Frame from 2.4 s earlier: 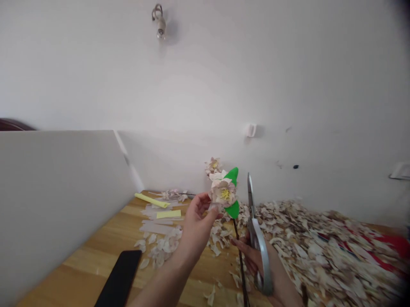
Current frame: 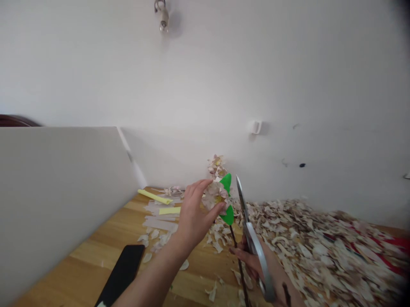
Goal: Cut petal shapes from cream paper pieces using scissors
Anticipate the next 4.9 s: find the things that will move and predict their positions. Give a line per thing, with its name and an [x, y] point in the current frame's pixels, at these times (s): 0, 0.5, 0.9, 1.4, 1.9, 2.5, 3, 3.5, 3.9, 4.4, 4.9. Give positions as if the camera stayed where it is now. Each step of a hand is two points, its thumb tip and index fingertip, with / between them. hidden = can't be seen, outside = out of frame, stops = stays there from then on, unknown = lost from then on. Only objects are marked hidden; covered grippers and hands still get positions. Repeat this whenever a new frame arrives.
twig with cream flower and green leaves: [233, 236] [233, 236] [232, 236] [233, 237] [231, 237] [232, 236] [233, 238] [236, 231] [229, 229] [198, 209] [190, 200]
left hand: [220, 202]/[214, 182] [211, 200]/[214, 189] [215, 198]/[222, 192] [214, 208]/[219, 201] [221, 203]/[226, 198] [222, 203]/[229, 198] [231, 211]/[236, 197] [229, 247]/[237, 235] [235, 237]/[235, 236] [203, 208]/[201, 215] [193, 202]/[192, 208]

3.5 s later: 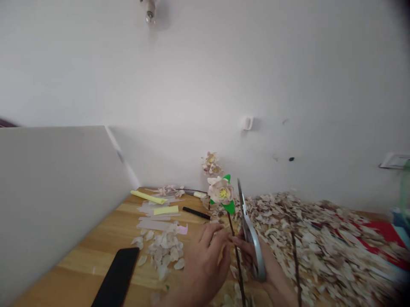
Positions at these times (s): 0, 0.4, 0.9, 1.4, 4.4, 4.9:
twig with cream flower and green leaves: [231, 227] [224, 226] [193, 208] [184, 200] hidden hidden
large silver scissors: [247, 223] [240, 223] [245, 225] [249, 222] [260, 249] [266, 246]
left hand: [224, 245]/[232, 231] [230, 234]/[230, 233] [197, 207]/[196, 214] [187, 202]/[186, 208] unknown
right hand: [234, 230]/[233, 230] [225, 231]/[225, 239] [238, 246]/[238, 236] [247, 257]/[244, 234] [266, 273]/[267, 264] [274, 263]/[278, 263]

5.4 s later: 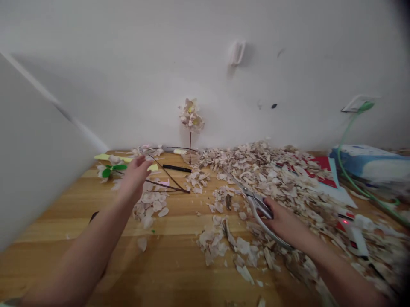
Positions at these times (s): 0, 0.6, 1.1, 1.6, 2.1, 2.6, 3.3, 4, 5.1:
large silver scissors: [251, 198] [244, 219] [240, 202] [235, 194] [220, 198] [222, 200] [227, 203] hidden [224, 209]
small cream paper piece: hidden hidden [222, 225] [200, 207] [188, 204] hidden hidden hidden hidden
small cream paper piece: hidden hidden hidden hidden hidden hidden [215, 226] [205, 218] [187, 209]
left hand: [151, 158]/[148, 154] [204, 220]/[202, 208] [229, 236]/[221, 222] [200, 207]/[197, 208] [190, 204]/[186, 201] [211, 224]/[208, 215] [217, 229]/[215, 217] [208, 216]/[200, 212] [191, 207]/[191, 219]
right hand: [257, 215]/[260, 212] [250, 240]/[252, 233] [232, 227]/[239, 219] [220, 212]/[228, 209] [224, 219]/[230, 213] unknown

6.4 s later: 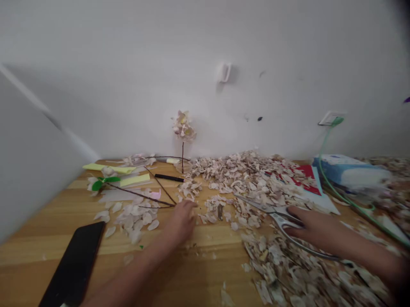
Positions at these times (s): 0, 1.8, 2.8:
large silver scissors: [272, 211] [235, 185] hidden
left hand: [197, 218]/[203, 208] [194, 198]/[194, 184] [207, 248]/[213, 222]
right hand: [285, 225]/[287, 220] [241, 185]/[242, 184] unknown

